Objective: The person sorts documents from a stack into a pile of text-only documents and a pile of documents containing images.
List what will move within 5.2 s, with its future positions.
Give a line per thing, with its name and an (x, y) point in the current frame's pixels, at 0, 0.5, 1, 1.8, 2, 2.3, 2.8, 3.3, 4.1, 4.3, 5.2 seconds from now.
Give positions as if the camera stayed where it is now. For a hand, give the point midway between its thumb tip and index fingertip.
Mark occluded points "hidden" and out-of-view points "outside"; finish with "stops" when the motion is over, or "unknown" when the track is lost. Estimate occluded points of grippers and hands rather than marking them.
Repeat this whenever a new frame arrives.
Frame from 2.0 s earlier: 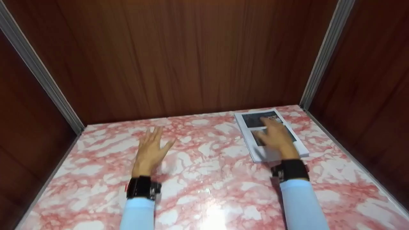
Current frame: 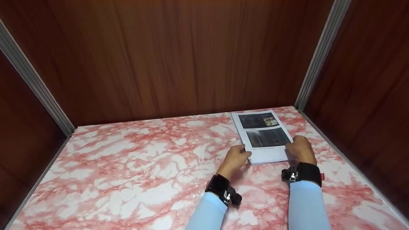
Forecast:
sheet with two dark screenshots: (263, 133) (263, 133) (263, 133) (263, 134) (261, 132) (252, 136) (249, 139) (244, 136) (211, 133) (206, 136) (200, 143)
left hand: (252, 148) (255, 152) (253, 147) (250, 149) (245, 145) (240, 145) (232, 147) (223, 145) (189, 145) (185, 147) (177, 153)

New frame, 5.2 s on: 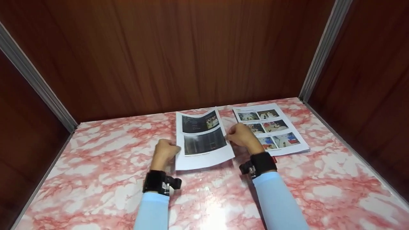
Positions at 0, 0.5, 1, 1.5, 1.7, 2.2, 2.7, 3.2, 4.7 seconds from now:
sheet with two dark screenshots: (203, 137) (181, 136) (172, 142) stops
left hand: (180, 148) (157, 146) (151, 152) (150, 151) (149, 151) (146, 142) (170, 129) (231, 130) (257, 146)
right hand: (230, 135) (208, 137) (201, 144) (201, 144) (202, 143) (203, 141) (223, 123) (288, 111) (294, 135)

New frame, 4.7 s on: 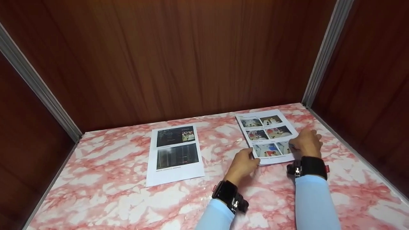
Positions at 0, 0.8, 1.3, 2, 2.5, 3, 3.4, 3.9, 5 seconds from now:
sheet with six colour photos: (267, 135) (266, 134) (268, 135) (257, 139) (250, 137) (236, 134) (208, 133) (174, 145) (174, 150)
left hand: (261, 153) (260, 151) (258, 150) (239, 145) (233, 145) (217, 144) (187, 142) (153, 154) (150, 164)
right hand: (298, 141) (300, 135) (303, 133) (287, 141) (282, 140) (265, 137) (236, 134) (203, 143) (205, 154)

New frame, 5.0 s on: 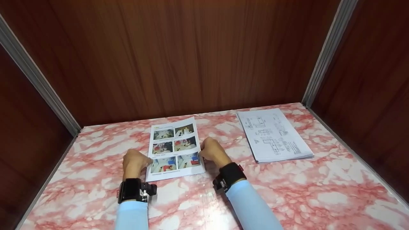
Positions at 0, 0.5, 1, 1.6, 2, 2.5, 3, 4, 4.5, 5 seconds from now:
left hand: (150, 160) (151, 155) (150, 151) (150, 151) (150, 151) (146, 149) (171, 123) (249, 145) (258, 149) (260, 150)
right hand: (205, 151) (203, 149) (201, 146) (201, 146) (201, 146) (209, 141) (241, 119) (301, 136) (298, 140) (300, 137)

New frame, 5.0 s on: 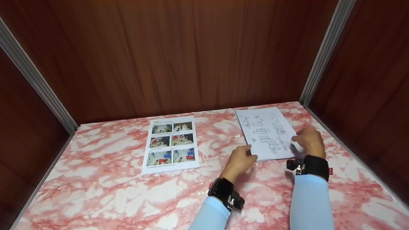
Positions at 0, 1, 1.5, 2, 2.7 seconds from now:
left hand: (258, 148) (247, 143) (251, 150) (249, 147) (241, 139)

